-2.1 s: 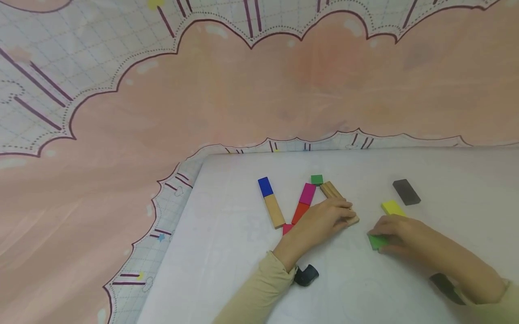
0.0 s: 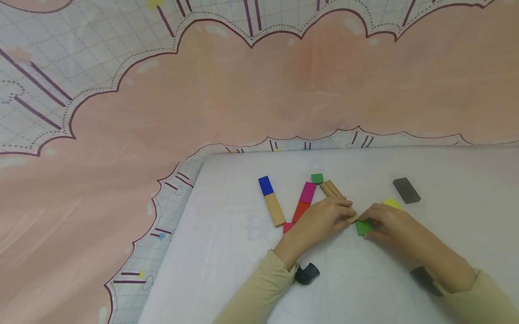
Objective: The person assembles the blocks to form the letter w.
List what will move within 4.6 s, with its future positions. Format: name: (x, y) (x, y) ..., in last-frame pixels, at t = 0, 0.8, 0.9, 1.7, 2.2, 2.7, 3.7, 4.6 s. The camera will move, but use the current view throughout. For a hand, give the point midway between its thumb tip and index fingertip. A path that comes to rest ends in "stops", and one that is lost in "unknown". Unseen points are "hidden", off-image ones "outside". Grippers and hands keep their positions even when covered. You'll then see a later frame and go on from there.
long yellow block: (392, 204) (392, 204) (392, 204) (392, 204) (392, 204) (397, 217) stops
right hand: (357, 230) (356, 230) (356, 230) (363, 223) (375, 218) (386, 219) (389, 221) (387, 217)

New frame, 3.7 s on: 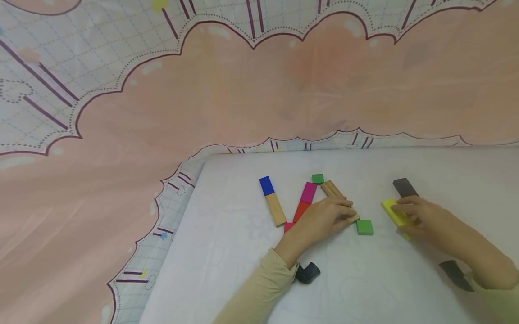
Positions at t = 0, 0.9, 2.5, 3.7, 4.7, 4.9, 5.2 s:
long yellow block: (398, 218) (396, 216) (388, 206) (387, 205) (380, 202) stops
right hand: (389, 221) (387, 217) (379, 204) (374, 213) (367, 206) stops

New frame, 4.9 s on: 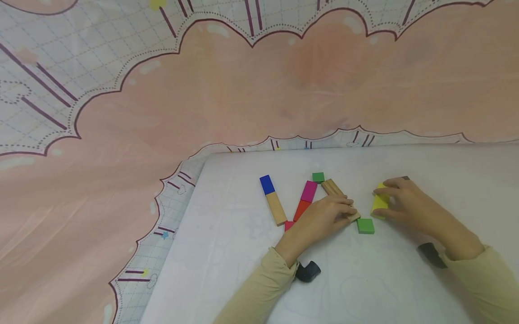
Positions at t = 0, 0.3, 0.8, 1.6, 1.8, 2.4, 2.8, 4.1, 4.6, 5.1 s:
black rectangular block: (405, 178) (405, 178) (405, 178) (405, 178) (405, 178) (405, 178) hidden (408, 191) (406, 189) (401, 185)
right hand: (367, 205) (366, 205) (364, 206) (364, 209) (364, 209) (368, 204) (379, 197) (399, 196) (396, 194) (393, 188)

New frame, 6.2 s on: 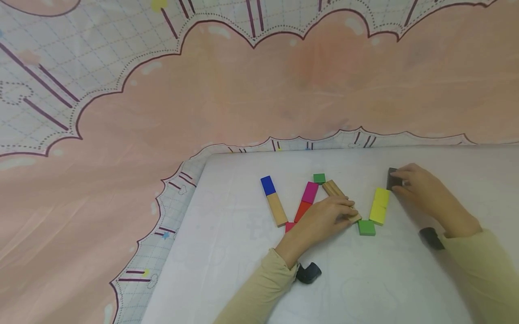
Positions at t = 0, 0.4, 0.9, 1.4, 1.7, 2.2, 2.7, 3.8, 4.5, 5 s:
right hand: (387, 182) (384, 180) (380, 180) (378, 180) (379, 175) (380, 177) stops

